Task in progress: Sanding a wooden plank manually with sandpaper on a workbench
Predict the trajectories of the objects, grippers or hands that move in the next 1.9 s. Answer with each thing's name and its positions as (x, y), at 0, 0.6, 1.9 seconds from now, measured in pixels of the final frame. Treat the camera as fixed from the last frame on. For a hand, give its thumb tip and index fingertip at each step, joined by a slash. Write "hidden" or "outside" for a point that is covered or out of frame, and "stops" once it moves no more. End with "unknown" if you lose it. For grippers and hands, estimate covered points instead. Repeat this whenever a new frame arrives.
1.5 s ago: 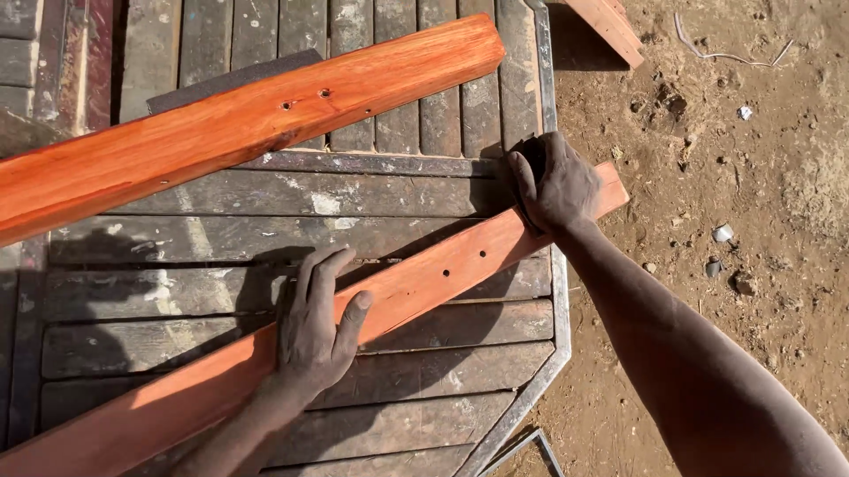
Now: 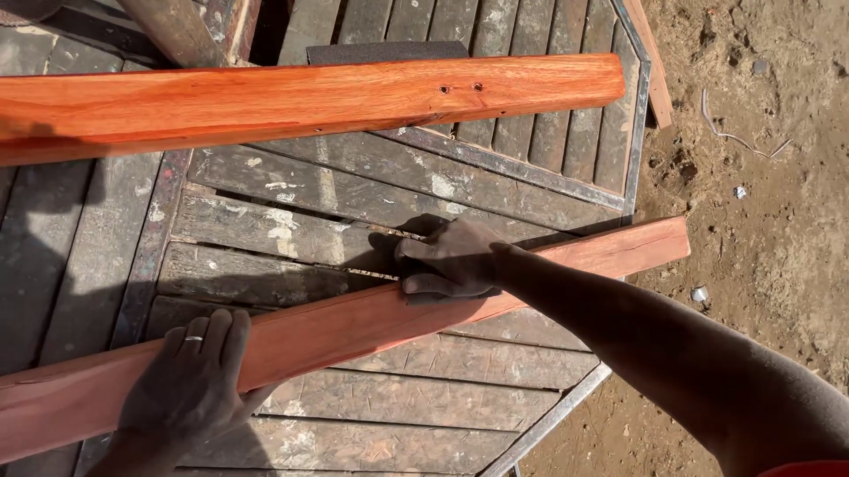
pale reddish wooden plank: (272, 347) (274, 350) (135, 383)
folded sheet of sandpaper: (414, 272) (431, 265) (206, 330)
left hand: (279, 384)/(244, 315) (285, 377)/(239, 315) (96, 429)/(42, 376)
right hand: (398, 293)/(373, 253) (408, 269)/(431, 248) (206, 333)/(243, 287)

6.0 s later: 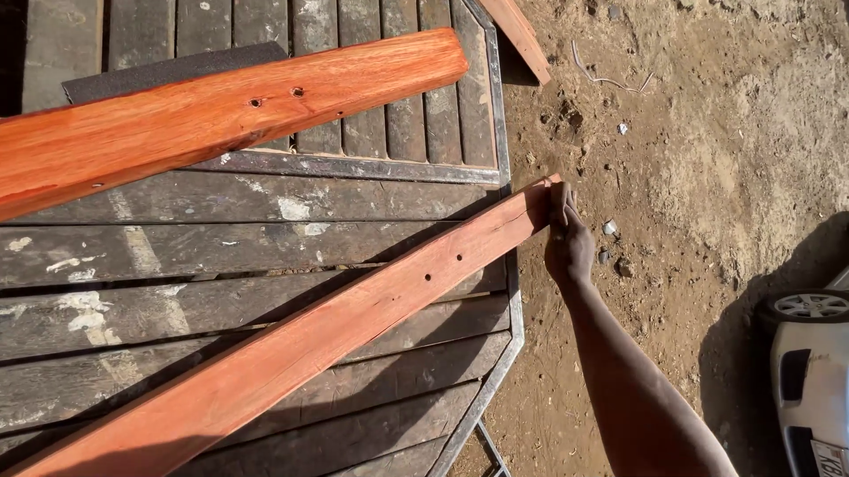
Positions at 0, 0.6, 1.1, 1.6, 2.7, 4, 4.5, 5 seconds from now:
folded sheet of sandpaper: (554, 199) (495, 210) (384, 297) (136, 475) outside outside outside outside
right hand: (537, 228)/(540, 194) (489, 243)/(492, 194) (379, 327)/(369, 281) outside/(114, 462) outside outside outside outside

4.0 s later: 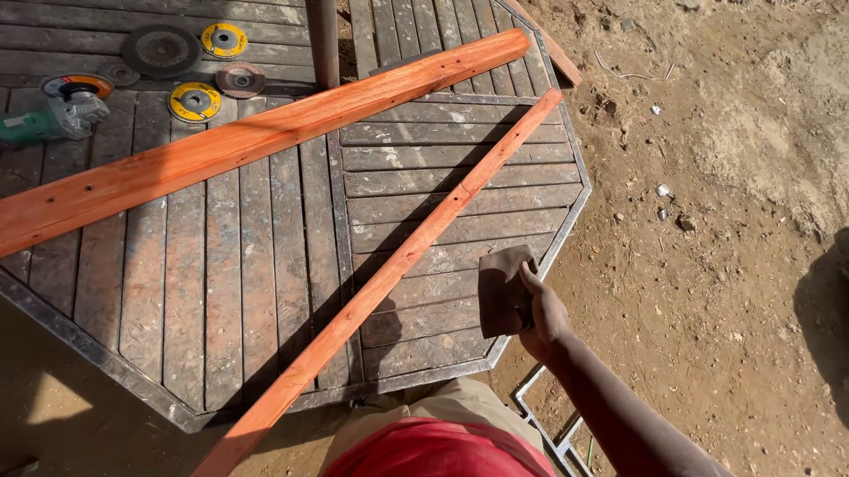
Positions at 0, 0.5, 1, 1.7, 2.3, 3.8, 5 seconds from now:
folded sheet of sandpaper: (505, 290) (510, 297) (542, 325) (603, 393) (645, 363) (598, 182) (620, 183)
right hand: (517, 263)/(509, 272) (527, 273)/(512, 287) (572, 298)/(548, 305) (631, 383)/(597, 397) (665, 362)/(624, 358) (615, 178)/(599, 203) (627, 171)/(628, 196)

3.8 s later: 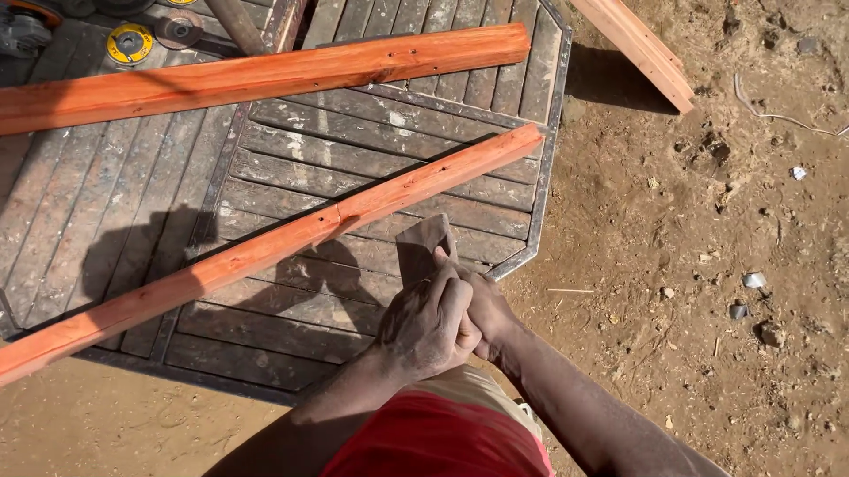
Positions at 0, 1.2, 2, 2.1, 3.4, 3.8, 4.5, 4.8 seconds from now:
folded sheet of sandpaper: (426, 249) (413, 264) (325, 279) (325, 278) (403, 284) (405, 276) (380, 308) (387, 313)
left hand: (458, 306)/(457, 308) (381, 334)/(397, 325) (357, 368)/(338, 369) (347, 364)/(336, 371) (366, 279)/(363, 265) (376, 281)/(377, 286) (355, 302)/(357, 282) (339, 310)/(358, 309)
right hand: (439, 252)/(431, 275) (431, 251)/(415, 285) (350, 279)/(343, 315) (343, 281)/(338, 291) (430, 255)/(438, 255) (427, 253)/(438, 214) (394, 293)/(422, 299) (440, 275)/(422, 262)

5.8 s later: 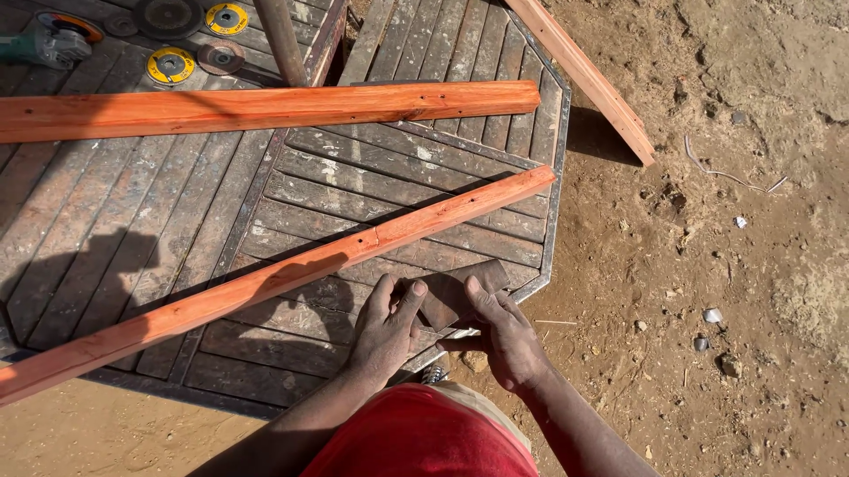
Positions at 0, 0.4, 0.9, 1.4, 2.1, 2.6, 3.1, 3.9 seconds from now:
pale reddish wooden plank: (243, 291) (243, 291) (243, 291) (243, 291) (282, 316) (298, 315) (321, 309) (332, 301)
folded sheet of sandpaper: (458, 294) (445, 297) (451, 309) (461, 314) (523, 172) (489, 187) (497, 191) (554, 169)
left hand: (420, 281)/(411, 300) (431, 297)/(415, 287) (432, 304)/(426, 274) (436, 288)/(444, 272) (373, 269)/(366, 232) (374, 270)/(365, 232) (369, 274)/(362, 237) (371, 269)/(361, 238)
right hand: (471, 282)/(453, 298) (439, 300)/(436, 304) (462, 298)/(462, 307) (458, 306)/(463, 308) (519, 179)/(516, 175) (487, 199)/(486, 188) (503, 203)/(493, 191) (552, 175)/(553, 170)

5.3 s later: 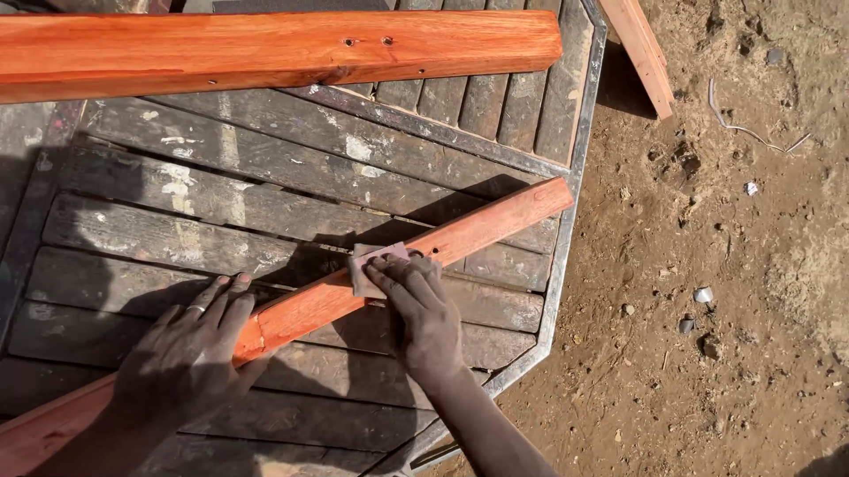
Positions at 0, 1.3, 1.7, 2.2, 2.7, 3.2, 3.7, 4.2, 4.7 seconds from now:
pale reddish wooden plank: (199, 355) (120, 398) (108, 413) outside outside outside outside outside outside
folded sheet of sandpaper: (377, 266) (388, 294) (408, 268) (116, 411) outside (174, 352) outside (101, 403) (246, 416)
left hand: (266, 353)/(249, 292) (262, 361)/(243, 309) (252, 350)/(242, 292) outside outside outside outside outside/(18, 400) outside
right hand: (390, 292)/(369, 269) (380, 321)/(378, 293) (397, 282)/(396, 267) (117, 433)/(90, 413) outside (155, 377)/(155, 349) outside (102, 441)/(87, 416) (247, 446)/(261, 419)

